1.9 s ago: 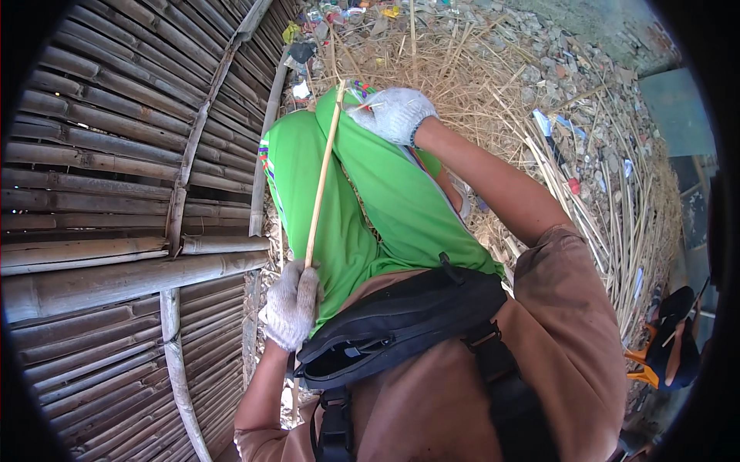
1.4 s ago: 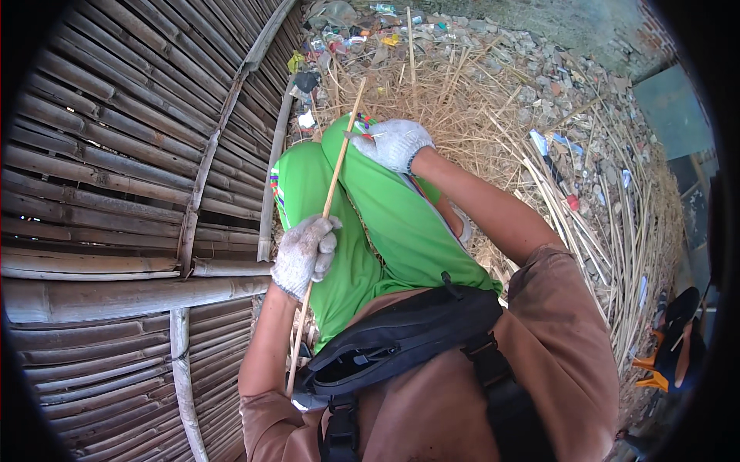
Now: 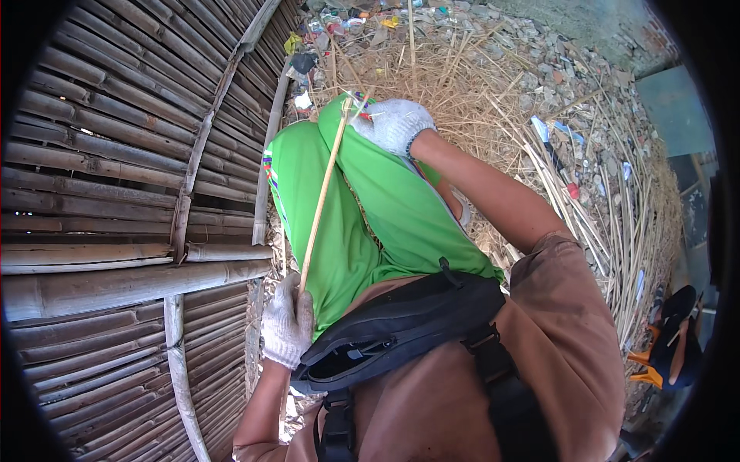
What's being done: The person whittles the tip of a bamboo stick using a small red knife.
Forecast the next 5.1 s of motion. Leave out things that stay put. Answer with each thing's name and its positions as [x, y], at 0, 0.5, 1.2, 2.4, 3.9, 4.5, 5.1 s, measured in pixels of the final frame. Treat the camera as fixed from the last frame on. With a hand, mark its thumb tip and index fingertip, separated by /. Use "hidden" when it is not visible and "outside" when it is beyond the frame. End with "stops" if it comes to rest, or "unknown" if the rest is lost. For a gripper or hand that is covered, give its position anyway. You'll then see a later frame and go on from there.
thin bamboo stick: [305, 269] [317, 193] [316, 208] [309, 227] [297, 253] [305, 269] [321, 177]
left hand: [302, 291]/[302, 282] [325, 170]/[334, 179] [323, 187]/[332, 195] [309, 229]/[317, 236] [297, 267]/[301, 268] [304, 289]/[305, 285] [334, 147]/[341, 157]

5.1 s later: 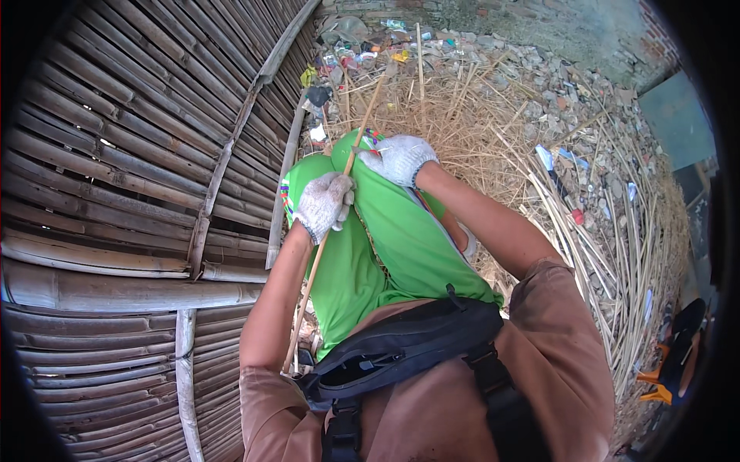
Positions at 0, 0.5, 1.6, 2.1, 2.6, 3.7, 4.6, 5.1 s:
thin bamboo stick: [334, 208] [326, 237] [328, 219] [322, 234] [309, 281] [330, 231] [318, 261] [329, 214]
left hand: [347, 181]/[353, 190] [328, 230]/[337, 239] [341, 194]/[335, 200] [331, 221]/[325, 223] [306, 301]/[304, 301] [339, 209]/[343, 222] [319, 265]/[322, 264] [344, 182]/[341, 187]

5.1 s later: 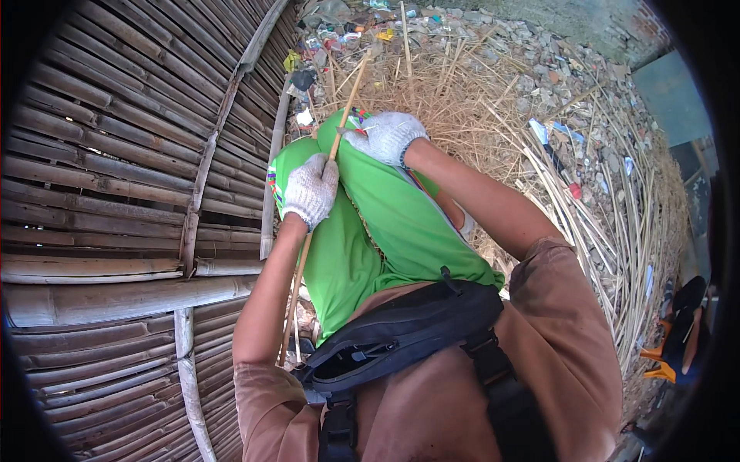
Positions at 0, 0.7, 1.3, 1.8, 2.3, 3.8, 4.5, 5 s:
thin bamboo stick: [318, 199] [307, 239] [319, 220] [322, 211] [319, 247] [317, 228] [311, 264] [313, 239]
left hand: [332, 165]/[329, 171] [309, 243]/[306, 239] [325, 201]/[333, 208] [331, 179]/[341, 186] [316, 250]/[329, 256] [319, 215]/[331, 224] [309, 272]/[322, 278] [313, 235]/[326, 243]

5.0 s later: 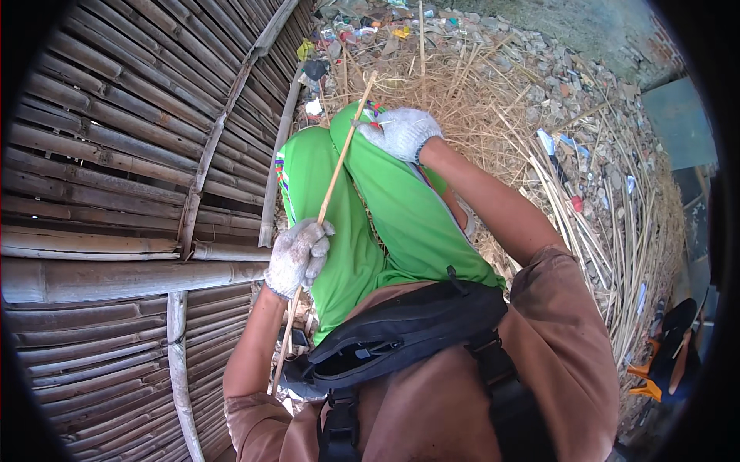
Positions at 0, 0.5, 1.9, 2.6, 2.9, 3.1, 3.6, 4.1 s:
thin bamboo stick: [318, 229] [311, 256] [309, 246] [312, 243] [310, 249] [304, 263] [312, 235] [312, 241]
left hand: [318, 225]/[330, 234] [306, 267]/[319, 274] [306, 258]/[317, 266] [313, 255]/[310, 249] [309, 261]/[308, 255] [302, 280]/[300, 274] [311, 247]/[311, 242] [309, 254]/[318, 255]

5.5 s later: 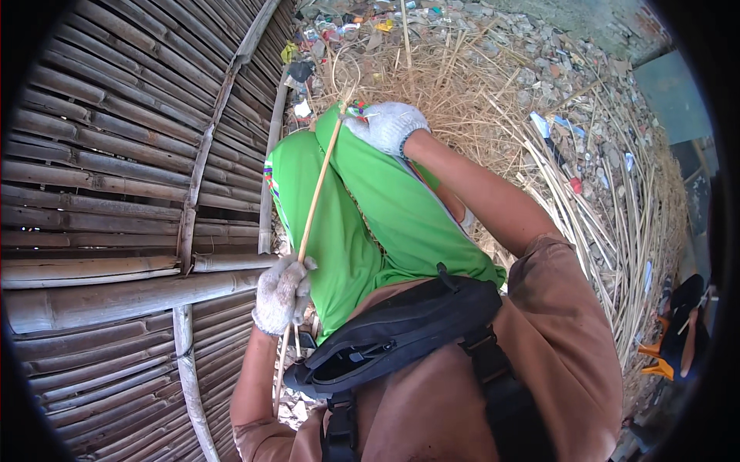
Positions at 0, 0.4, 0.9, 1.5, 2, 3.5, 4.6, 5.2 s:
thin bamboo stick: [302, 253] [295, 166] [328, 126] [364, 101] [392, 116] [378, 120] [336, 177] [344, 164]
small red knife: [361, 119] [319, 20] outside [383, 31] [455, 36] [405, 35] [360, 119] [436, 9]
left hand: [297, 264]/[312, 267] [284, 177]/[307, 179] [325, 158]/[340, 159] [352, 114]/[380, 119] [380, 154]/[393, 161] [377, 135]/[375, 130] [343, 148]/[353, 150] [338, 148]/[352, 152]
right hand: [344, 121]/[365, 128] [306, 24]/[322, 47] [324, 8]/[340, 28] [354, 38]/[371, 58] outside/[431, 11] [385, 31]/[393, 47] [358, 125]/[374, 119] [407, 18]/[421, 28]

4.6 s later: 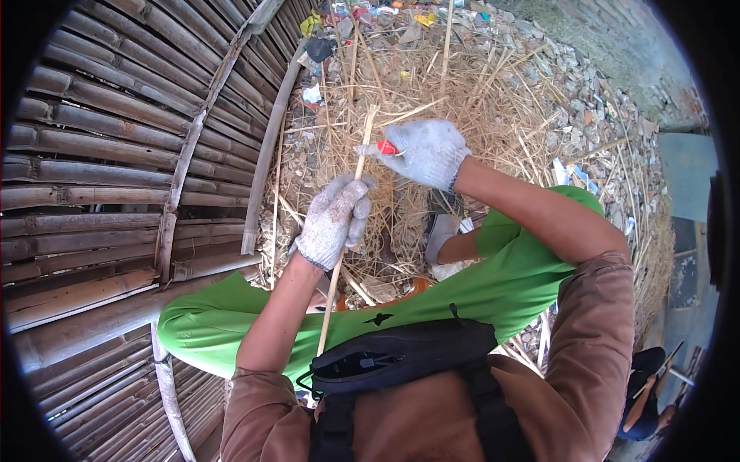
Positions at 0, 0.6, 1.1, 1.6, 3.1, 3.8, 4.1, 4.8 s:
thin bamboo stick: [346, 219] [361, 216] [349, 217] [357, 223] [344, 216] [342, 219] [312, 215] [339, 213]
small red knife: [387, 148] [511, 34] [377, 153] [414, 72] [375, 146] [409, 94] [415, 91] [364, 136]
left hand: [362, 187]/[371, 188] [358, 195]/[373, 201] [354, 190]/[366, 188] [363, 209]/[371, 206] [348, 194]/[359, 197] [346, 199]/[353, 196] [309, 182]/[320, 180] [338, 189]/[349, 191]
right hand: [383, 156]/[403, 150] [475, 34]/[484, 48] [382, 149]/[392, 138] [431, 78]/[442, 80] [377, 151]/[393, 141] [401, 94]/[416, 91] [409, 100]/[423, 102] [362, 142]/[376, 129]

